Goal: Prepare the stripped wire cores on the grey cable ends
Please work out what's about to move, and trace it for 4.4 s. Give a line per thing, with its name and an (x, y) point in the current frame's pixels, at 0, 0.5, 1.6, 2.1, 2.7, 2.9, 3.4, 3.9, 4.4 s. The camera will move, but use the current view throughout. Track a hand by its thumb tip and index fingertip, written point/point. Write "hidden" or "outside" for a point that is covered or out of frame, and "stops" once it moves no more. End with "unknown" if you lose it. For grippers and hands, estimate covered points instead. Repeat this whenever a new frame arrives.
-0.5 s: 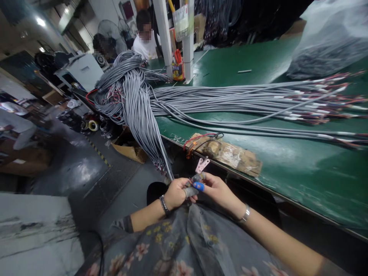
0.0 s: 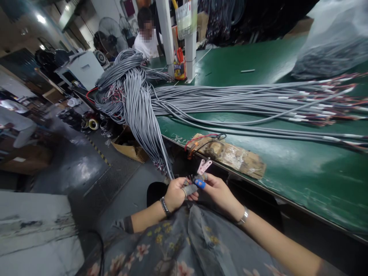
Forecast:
left hand: (200, 185)/(194, 189) (194, 179)/(191, 184) (196, 181)/(190, 186) (196, 181)/(191, 186) (196, 182)/(191, 186) (198, 183)/(192, 187) (201, 187)/(194, 193) (199, 184)/(193, 190) (197, 186)/(194, 192)
right hand: (195, 181)/(197, 184) (198, 180)/(199, 183) (198, 180)/(197, 180) (197, 182)/(198, 183) (198, 177)/(199, 179) (197, 181)/(201, 185) (204, 173)/(206, 179) (198, 182)/(199, 184) (196, 181)/(195, 183)

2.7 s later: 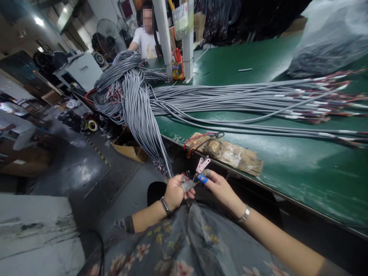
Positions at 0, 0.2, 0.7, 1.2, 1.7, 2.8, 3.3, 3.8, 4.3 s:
left hand: (196, 180)/(191, 185) (197, 181)/(191, 186) (200, 185)/(193, 192) (198, 182)/(192, 188) (197, 184)/(194, 190) (198, 183)/(192, 188) (201, 178)/(196, 183) stops
right hand: (197, 176)/(198, 178) (196, 179)/(200, 183) (203, 172)/(205, 177) (197, 180)/(198, 182) (195, 179)/(194, 182) (214, 161)/(203, 169) (208, 156)/(195, 165) (208, 156)/(198, 164) (207, 156)/(198, 164)

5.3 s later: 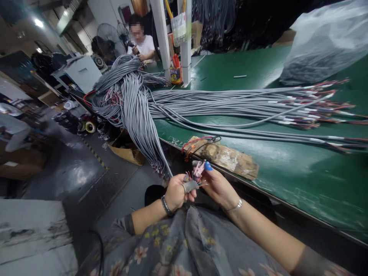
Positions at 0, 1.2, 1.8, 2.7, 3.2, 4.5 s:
left hand: (198, 181)/(193, 187) (197, 179)/(192, 184) (194, 179)/(189, 183) (191, 181)/(186, 185) (192, 177)/(187, 180) (196, 186)/(192, 191)
right hand: (205, 163)/(198, 171) (206, 160)/(193, 167) (206, 164)/(197, 169) (205, 163)/(197, 168) (206, 162)/(195, 166) (193, 181)/(195, 184)

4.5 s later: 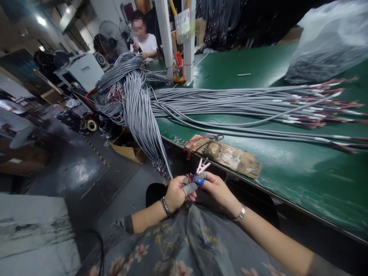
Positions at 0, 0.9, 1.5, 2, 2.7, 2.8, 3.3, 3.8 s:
left hand: (198, 184)/(193, 189) (198, 178)/(193, 183) (198, 182)/(193, 185) (195, 181)/(193, 186) (203, 186)/(195, 190) (202, 185)/(194, 190) (198, 177)/(194, 182) (200, 177)/(196, 182)
right hand: (195, 179)/(197, 181) (211, 161)/(197, 172) (195, 178)/(196, 182) (195, 178)/(198, 184) (194, 178)/(196, 183) (194, 177)/(197, 182) (210, 161)/(199, 169) unknown

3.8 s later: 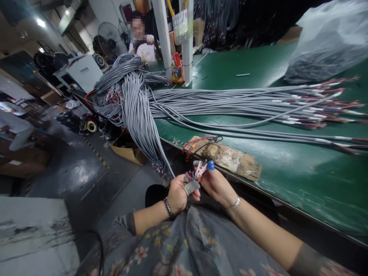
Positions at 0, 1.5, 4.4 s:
bunch of grey cables with stripped ends: (187, 182) (171, 185) (163, 174)
left hand: (199, 180)/(195, 184) (189, 197)/(188, 192) (169, 182)/(179, 189)

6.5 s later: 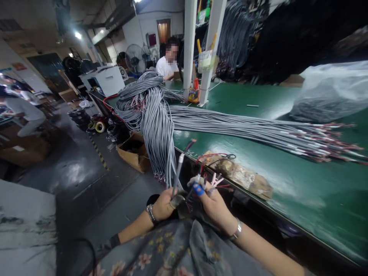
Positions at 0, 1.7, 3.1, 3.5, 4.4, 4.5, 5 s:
bunch of grey cables with stripped ends: (179, 188) (196, 200) (189, 194) (192, 194) (189, 193) stops
right hand: (194, 185)/(189, 186) (202, 205)/(192, 191) (208, 187)/(210, 202) (204, 195)/(204, 200) (200, 191)/(200, 195) (200, 188)/(202, 196) (212, 186)/(205, 191)

